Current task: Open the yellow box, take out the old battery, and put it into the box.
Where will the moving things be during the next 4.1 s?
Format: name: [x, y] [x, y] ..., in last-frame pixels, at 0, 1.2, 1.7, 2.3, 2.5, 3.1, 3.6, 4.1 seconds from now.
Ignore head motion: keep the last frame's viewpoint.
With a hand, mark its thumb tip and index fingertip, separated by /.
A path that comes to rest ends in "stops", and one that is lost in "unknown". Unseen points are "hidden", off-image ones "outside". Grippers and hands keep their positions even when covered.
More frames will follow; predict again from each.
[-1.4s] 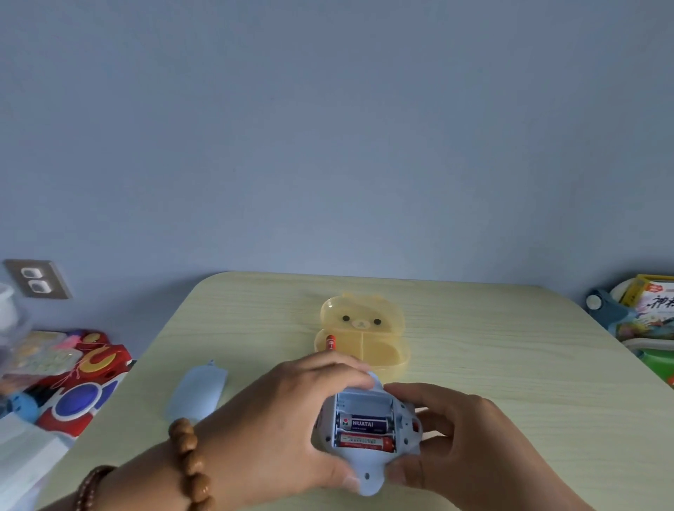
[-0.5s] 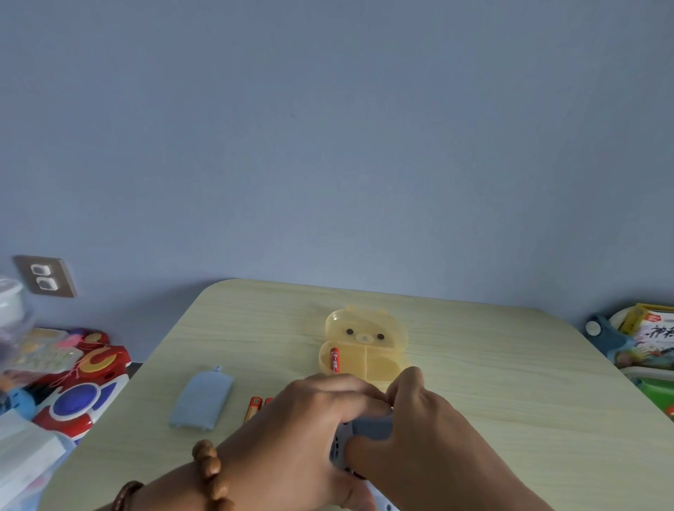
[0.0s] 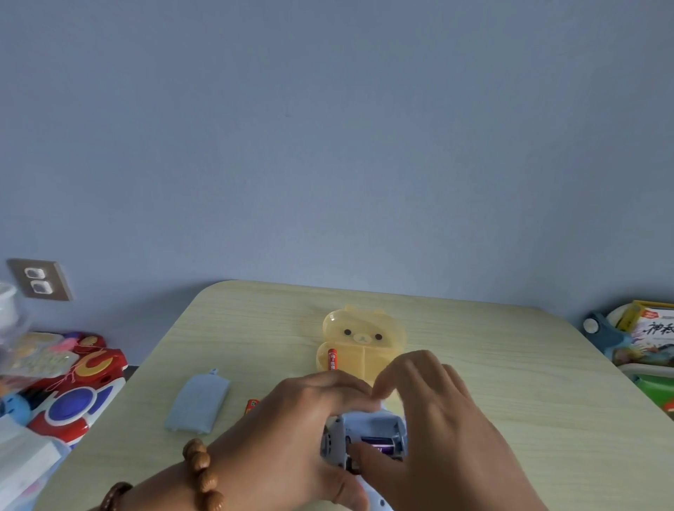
light blue plastic toy: [368, 440] [377, 447] [375, 445] [372, 446] [372, 444] [401, 450] [407, 451] [414, 442]
dark blue battery: [379, 446] [355, 340] [345, 356] [354, 368] stops
left hand: [372, 504]/[395, 403] [375, 500]/[376, 460] [382, 502]/[380, 465] [370, 498]/[370, 449] [387, 476]/[378, 434] [409, 453]/[392, 435] [407, 441]/[396, 436] [419, 447]/[397, 437]
right hand: [349, 447]/[367, 387] [339, 360]/[345, 322] [337, 376]/[336, 344] outside/[374, 415] [389, 510]/[379, 416] [390, 510]/[370, 437] [393, 506]/[373, 435] [400, 497]/[382, 438]

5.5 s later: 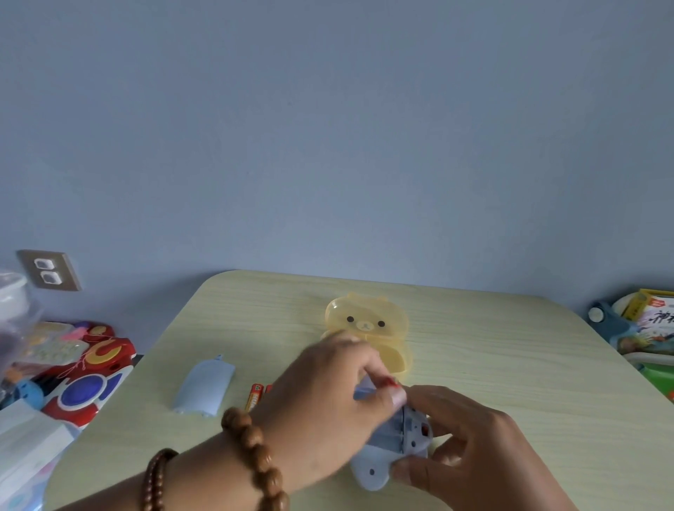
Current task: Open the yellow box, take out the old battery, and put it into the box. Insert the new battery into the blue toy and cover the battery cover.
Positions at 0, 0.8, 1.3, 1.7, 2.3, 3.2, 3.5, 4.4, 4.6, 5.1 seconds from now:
light blue plastic toy: [385, 434] [374, 423] [372, 421] [373, 420] [373, 420] [376, 428] [377, 429] [374, 424] stops
red battery: [389, 382] [346, 336] [344, 346] [341, 352] stops
orange battery: [253, 397] [253, 397] [253, 397] [253, 397] [281, 359] [384, 392] [382, 393] [364, 401] [363, 405] [366, 410]
left hand: [407, 387]/[390, 386] [357, 355]/[358, 321] [357, 363]/[358, 344] [276, 421]/[290, 347] [289, 380]/[304, 355] [391, 400]/[407, 381] [384, 399]/[402, 388] [401, 501]/[402, 378] [401, 496]/[399, 377] [395, 496]/[399, 365]
right hand: [393, 481]/[382, 397] [389, 483]/[385, 392] [387, 482]/[383, 392] [389, 477]/[384, 390] [387, 485]/[380, 392] [387, 471]/[385, 410] [387, 471]/[379, 404] [386, 400]/[386, 400] [389, 408]/[387, 401] [382, 484]/[380, 391]

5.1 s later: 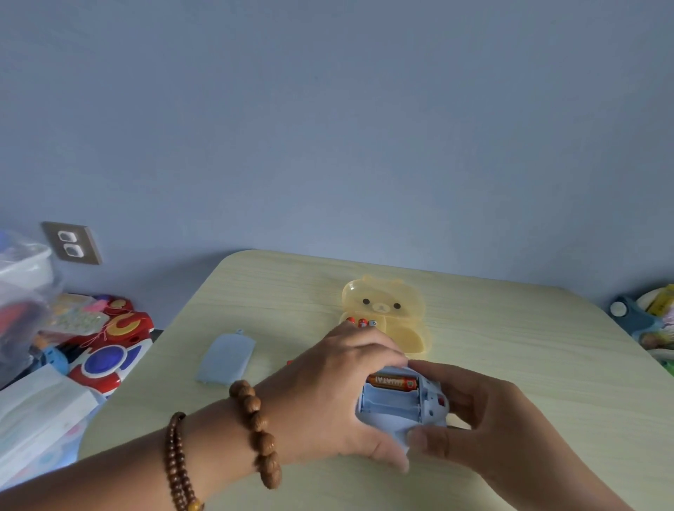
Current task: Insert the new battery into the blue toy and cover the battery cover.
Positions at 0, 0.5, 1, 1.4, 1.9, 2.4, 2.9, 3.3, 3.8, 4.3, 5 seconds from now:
light blue plastic toy: [393, 404] [392, 405] [390, 404] [393, 413] [394, 416] [393, 419] [388, 406] [384, 404] [384, 405] [388, 412] [399, 419]
orange battery: [300, 372] [300, 372] [309, 345] [388, 384] [401, 394] [399, 397] [397, 400] [387, 398] [395, 406] stops
dark blue battery: [301, 386] [301, 386] [301, 386] hidden hidden hidden hidden hidden [303, 375] [389, 382] hidden
left hand: [418, 470]/[422, 346] [292, 421]/[331, 336] [323, 373]/[324, 357] [412, 400]/[395, 367] [414, 416]/[395, 384] [423, 413]/[396, 385] [384, 386]/[367, 361] [386, 393]/[366, 364] [313, 397]/[318, 367] [392, 396]/[405, 373] [415, 416]/[423, 411]

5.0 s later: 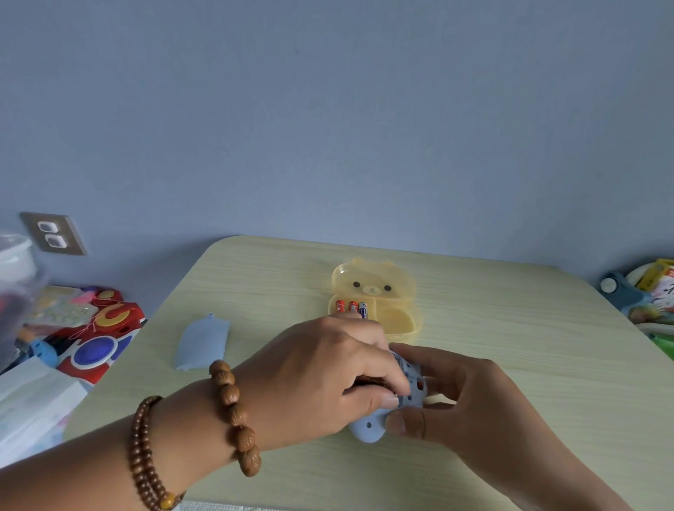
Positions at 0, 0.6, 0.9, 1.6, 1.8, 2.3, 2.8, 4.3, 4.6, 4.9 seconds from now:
light blue plastic toy: [388, 398] [399, 388] [374, 387] [375, 391] [376, 392] [367, 398] [364, 396] [373, 407] stops
dark blue battery: hidden hidden [371, 394] [369, 403] [371, 404] [363, 406] [363, 406] hidden hidden hidden
light blue battery cover: [202, 343] [202, 343] [202, 343] [202, 343] [202, 343] [217, 335] [226, 330] [366, 389] stops
left hand: [403, 395]/[411, 390] [397, 390]/[389, 391] [390, 434]/[391, 337] [394, 447]/[387, 349] [395, 447]/[388, 350] [320, 323]/[288, 286] [242, 347]/[220, 320] [366, 431]/[380, 351] [365, 430]/[374, 357] [365, 429]/[380, 356]
right hand: [391, 433]/[381, 356] [386, 433]/[380, 352] [391, 429]/[380, 359] [397, 401]/[376, 366] [392, 398]/[376, 356] [380, 447]/[380, 359] [379, 446]/[378, 353] [377, 451]/[374, 353] [374, 442]/[369, 351] [390, 357]/[365, 360]

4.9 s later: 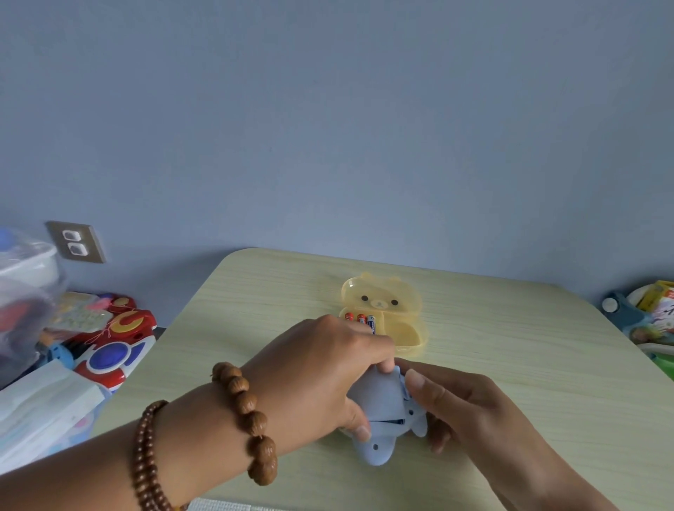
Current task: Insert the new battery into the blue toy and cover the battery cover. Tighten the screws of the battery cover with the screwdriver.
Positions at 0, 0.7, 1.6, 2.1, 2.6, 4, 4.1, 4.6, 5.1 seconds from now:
small black-handled screwdriver: hidden hidden [492, 390] [452, 393] [436, 376] [444, 375] [442, 377] [445, 373] [435, 389]
left hand: [376, 434]/[391, 366] [382, 430]/[390, 370] [402, 447]/[390, 376] [404, 446]/[400, 375] [408, 443]/[404, 367] [411, 450]/[407, 377] stops
right hand: [401, 366]/[377, 368] [407, 377]/[384, 362] [495, 412]/[501, 409] [472, 393]/[455, 394] [444, 355]/[436, 361] [404, 375]/[419, 354] [419, 371]/[430, 361] [420, 373]/[440, 368] [417, 367]/[453, 373]

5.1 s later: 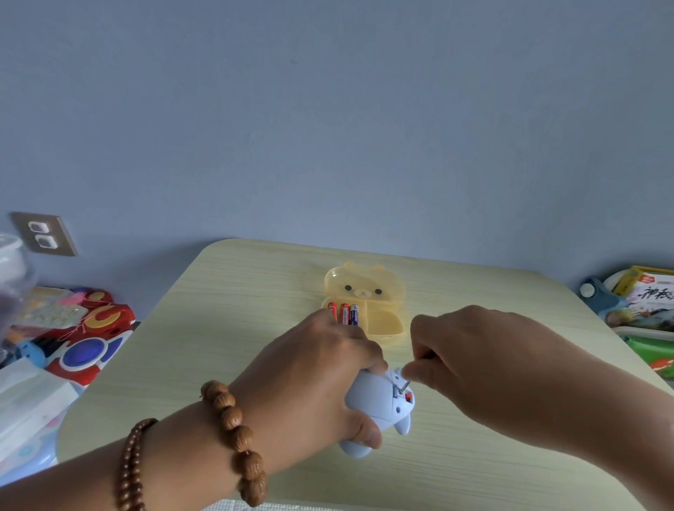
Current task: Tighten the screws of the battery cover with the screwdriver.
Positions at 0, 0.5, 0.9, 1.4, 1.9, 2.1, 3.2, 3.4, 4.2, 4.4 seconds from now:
light blue plastic toy: [373, 406] [371, 403] [367, 401] [370, 404] [370, 402] [368, 403] [362, 400] [369, 390] [295, 232] [290, 237]
small black-handled screwdriver: [414, 377] [407, 379] [408, 369] [405, 375] [438, 367] [456, 374] hidden hidden [456, 383] hidden
left hand: [391, 440]/[390, 362] [389, 438]/[388, 365] [387, 437]/[383, 360] [390, 439]/[384, 370] [387, 439]/[382, 368] [386, 442]/[381, 370] [388, 434]/[381, 355] [371, 435]/[394, 325] [290, 251]/[294, 210] [277, 251]/[280, 223]
right hand: [396, 356]/[431, 360] [381, 352]/[434, 355] [387, 354]/[426, 362] [372, 352]/[429, 355] [424, 377]/[442, 380] [444, 387]/[456, 382] [381, 430]/[374, 374] [408, 379]/[392, 373] [303, 250]/[310, 224] [297, 253]/[304, 236]

